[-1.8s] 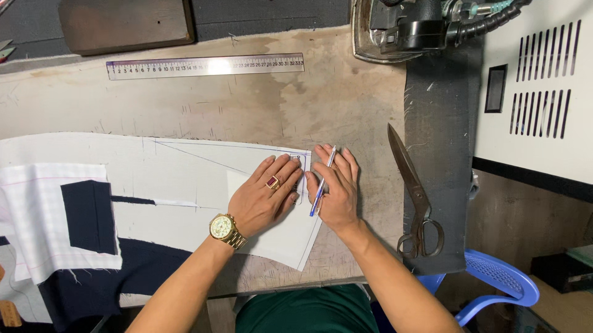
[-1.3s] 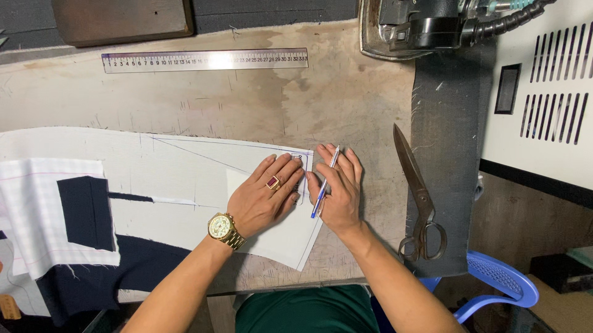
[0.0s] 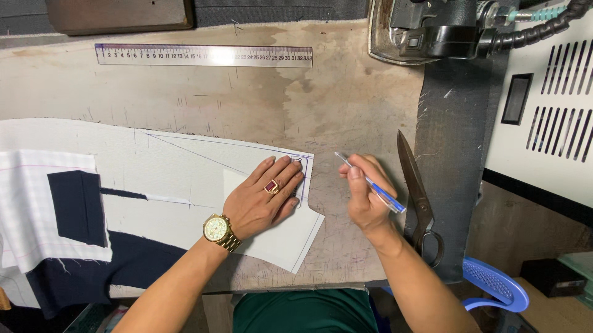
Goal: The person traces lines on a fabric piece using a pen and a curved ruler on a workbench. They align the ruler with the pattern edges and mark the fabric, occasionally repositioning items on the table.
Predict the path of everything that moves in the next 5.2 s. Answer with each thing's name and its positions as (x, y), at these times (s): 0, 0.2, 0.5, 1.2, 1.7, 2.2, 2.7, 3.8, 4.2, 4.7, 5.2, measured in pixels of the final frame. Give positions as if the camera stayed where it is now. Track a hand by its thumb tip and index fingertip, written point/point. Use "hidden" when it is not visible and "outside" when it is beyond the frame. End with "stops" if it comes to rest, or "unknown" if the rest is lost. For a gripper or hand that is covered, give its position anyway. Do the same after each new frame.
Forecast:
blue ballpoint pen: (371, 183) (364, 179) (360, 176) (360, 176) (360, 176) (348, 166) (341, 157) (339, 163) (339, 158) (333, 150) (334, 154)
right hand: (354, 169)/(350, 158) (343, 165)/(337, 164) (340, 162)/(336, 165) (341, 161)/(335, 165) (341, 161)/(335, 167) (325, 155)/(321, 162) (320, 151)/(316, 157) (318, 157)/(316, 166) (318, 153)/(315, 161) stops

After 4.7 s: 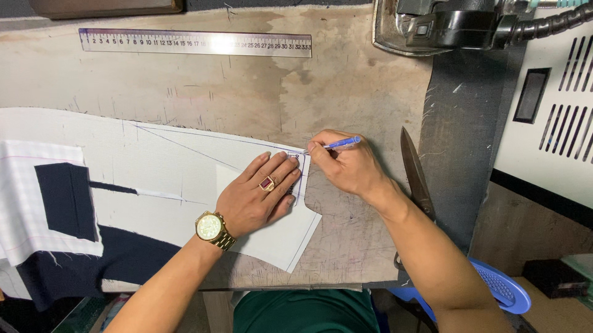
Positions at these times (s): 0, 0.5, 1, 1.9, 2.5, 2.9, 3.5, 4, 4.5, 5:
blue ballpoint pen: (334, 145) (335, 150) (335, 159) (336, 153) (336, 154) (335, 156) (334, 159) (334, 156) (335, 173) (332, 174)
short clear ruler piece: (292, 167) (293, 169) (293, 169) (292, 170) (291, 170) (292, 170) (291, 170) (291, 171) (291, 170) (227, 67)
left hand: (294, 195)/(302, 169) (294, 194)/(301, 169) (294, 195)/(301, 169) (294, 196)/(301, 169) (294, 195)/(301, 168) (294, 195)/(301, 168) (294, 194)/(301, 168) (293, 195)/(300, 168) (293, 194)/(300, 168) (247, 102)/(231, 64)
right hand: (312, 145)/(312, 157) (314, 146)/(315, 158) (316, 150)/(314, 160) (313, 146)/(315, 158) (315, 145)/(315, 158) (315, 149)/(316, 160) (315, 150)/(316, 162) (314, 147)/(315, 159) (318, 162)/(314, 173) (317, 166)/(319, 148)

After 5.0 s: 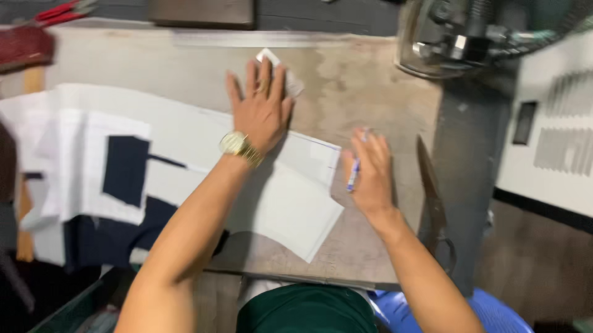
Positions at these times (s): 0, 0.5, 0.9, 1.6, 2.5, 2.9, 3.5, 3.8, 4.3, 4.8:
blue ballpoint pen: (357, 165) (344, 229) (434, 232) (201, 125) (349, 195) (291, 182) (289, 175) stops
long clear ruler: (259, 40) (259, 40) (259, 40) (259, 40) (237, 135) (237, 133) (236, 127) stops
white and navy garment panel with pocket: (181, 171) (179, 179) (254, 186) (212, 191) (238, 190) stops
left hand: (292, 101)/(285, 70) (93, 149)/(81, 131) (82, 185)/(74, 164) outside (189, 117)/(193, 106) (238, 162)/(236, 138) (240, 156)/(240, 131) stops
right hand: (345, 157)/(348, 142) (323, 212)/(340, 210) (413, 212)/(434, 220) (191, 103)/(192, 104) (339, 175)/(343, 172) (281, 169)/(284, 165) (283, 163)/(284, 158) stops

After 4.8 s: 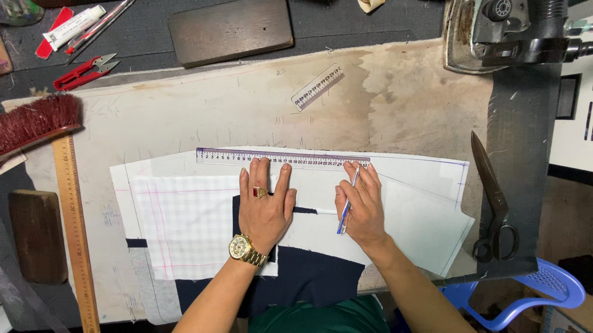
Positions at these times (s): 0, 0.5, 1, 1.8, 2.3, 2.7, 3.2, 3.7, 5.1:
blue ballpoint pen: (348, 200) (348, 200) (349, 198) (348, 199) (348, 199) (348, 200) (348, 199) (346, 198) (250, 140)
left hand: (293, 188)/(288, 164) (293, 188)/(289, 165) (293, 188)/(289, 164) (293, 188)/(289, 164) (293, 187)/(289, 164) (293, 187)/(289, 164) (292, 187)/(289, 164) (303, 190)/(302, 166) (304, 192)/(309, 171)
right hand: (338, 188)/(338, 184) (339, 187)/(339, 183) (339, 187)/(339, 183) (338, 187)/(339, 183) (339, 188)/(339, 183) (338, 188)/(339, 184) (338, 188)/(338, 184) (337, 187)/(338, 183) (248, 149)/(253, 153)

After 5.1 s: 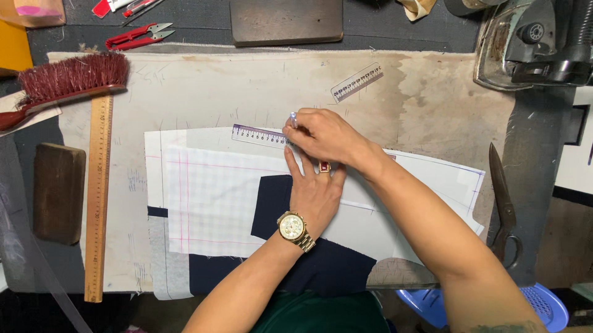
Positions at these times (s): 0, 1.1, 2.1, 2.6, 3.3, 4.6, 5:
blue ballpoint pen: (294, 121) (374, 136) (316, 130) (296, 131) (385, 200) (230, 212) (274, 216)
long clear ruler: (313, 146) (313, 146) (312, 143) (314, 146) (281, 60) stops
white and navy garment panel with pocket: (310, 211) (310, 211) (310, 211) (310, 211) (312, 199) (311, 200) (321, 204)
left hand: (332, 181)/(339, 162) (335, 180)/(345, 155) (334, 181)/(340, 162) (335, 182)/(340, 162) (172, 190)/(155, 170) outside (181, 216)/(182, 222)
right hand: (292, 129)/(293, 135) (356, 142)/(363, 148) (304, 139)/(304, 140) (282, 136)/(281, 136) (371, 196)/(376, 185) (215, 213)/(215, 209) (254, 211)/(250, 210)

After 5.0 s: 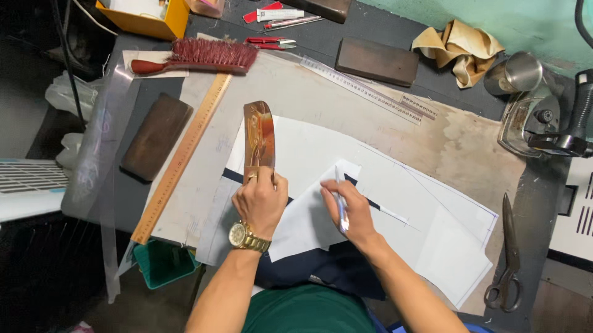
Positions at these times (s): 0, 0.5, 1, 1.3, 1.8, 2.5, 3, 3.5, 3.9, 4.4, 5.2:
blue ballpoint pen: (340, 200) (342, 145) (339, 138) (324, 177) (325, 172) stops
white and navy garment panel with pocket: (363, 211) (349, 206) stops
orange curved card template: (259, 143) (260, 144) (285, 156) (293, 150) stops
left hand: (271, 177)/(271, 181) (310, 154)/(304, 136) (297, 165)/(296, 145) (299, 158)/(293, 137) (296, 158)/(290, 139) stops
right hand: (323, 193)/(321, 190) (335, 133)/(339, 128) (330, 130)/(333, 121) (312, 174)/(312, 166) (308, 170)/(314, 160) (311, 168)/(316, 161) stops

